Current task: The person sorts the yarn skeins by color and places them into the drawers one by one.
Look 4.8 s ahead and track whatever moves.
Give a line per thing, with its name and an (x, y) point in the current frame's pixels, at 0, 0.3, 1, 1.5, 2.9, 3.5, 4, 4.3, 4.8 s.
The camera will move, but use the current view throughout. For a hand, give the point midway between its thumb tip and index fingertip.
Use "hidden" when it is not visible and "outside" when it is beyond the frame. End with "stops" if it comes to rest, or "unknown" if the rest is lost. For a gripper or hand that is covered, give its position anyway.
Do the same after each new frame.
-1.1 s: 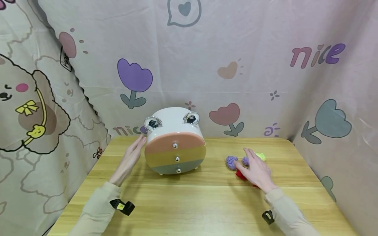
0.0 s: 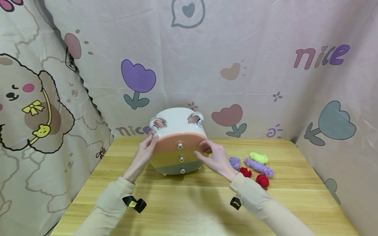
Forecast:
peach drawer with silver knob: (179, 142) (179, 142) (180, 142) (181, 142) (184, 149) (185, 153) stops
right hand: (193, 152) (186, 151) (178, 148) (178, 148) (181, 159) (183, 164) (182, 166) (182, 166) (200, 165)

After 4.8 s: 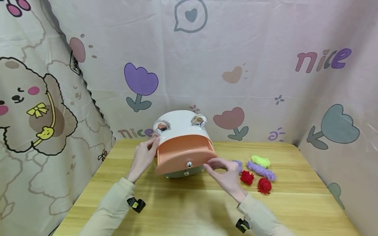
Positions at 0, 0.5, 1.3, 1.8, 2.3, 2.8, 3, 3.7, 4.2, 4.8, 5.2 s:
round red yarn ball: (265, 186) (265, 186) (265, 186) (263, 186) (263, 186) (263, 186) (262, 183) (250, 163) (228, 147) (199, 136) (183, 139)
right hand: (203, 167) (246, 162) (265, 180) (262, 186) (262, 187) (262, 186) (261, 183) (248, 163) (226, 146) (196, 135) (179, 138)

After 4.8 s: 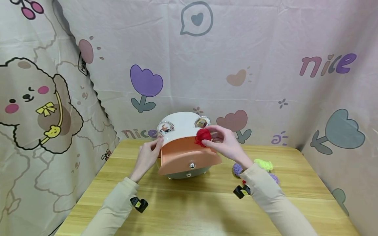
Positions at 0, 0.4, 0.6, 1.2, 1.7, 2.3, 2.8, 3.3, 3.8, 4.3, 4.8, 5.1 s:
round red yarn ball: (203, 137) (186, 140) (181, 141) (170, 156) stops
right hand: (200, 137) (183, 139) (177, 140) (175, 141) (183, 140) (216, 138) (238, 151) (250, 167) (253, 179) (251, 183) (247, 183) (246, 182)

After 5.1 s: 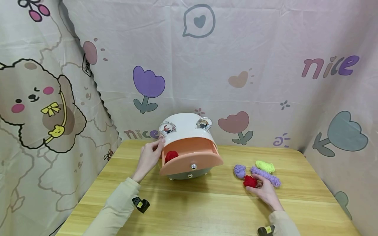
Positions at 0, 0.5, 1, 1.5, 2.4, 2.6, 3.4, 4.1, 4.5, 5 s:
small frayed red yarn skein: (250, 182) (251, 182) (252, 177) (249, 165) (225, 144) (218, 144) (201, 147) (195, 149) stops
right hand: (247, 184) (248, 185) (250, 180) (245, 166) (220, 146) (214, 144) (200, 143) (207, 146) (210, 154) (204, 166)

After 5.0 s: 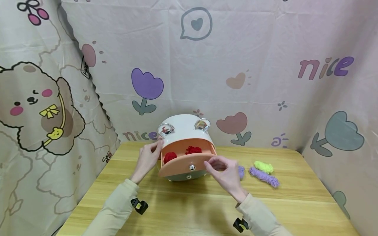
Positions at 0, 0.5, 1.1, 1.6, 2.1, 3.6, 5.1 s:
peach drawer with silver knob: (190, 160) (190, 160) (190, 160) (189, 159) (189, 155) (187, 148) (187, 148)
right hand: (202, 166) (193, 171) (188, 173) (188, 170) (186, 165) (184, 154) (184, 168)

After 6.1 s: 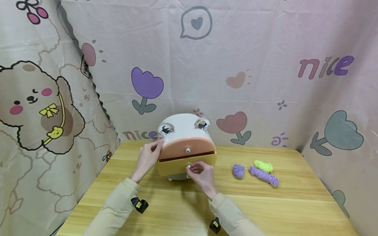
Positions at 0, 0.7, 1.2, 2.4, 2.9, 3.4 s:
yellow drawer with silver knob: (187, 165) (188, 168) (189, 171) (191, 177) stops
right hand: (184, 171) (186, 178) (187, 183) (189, 192) (190, 192) (225, 177)

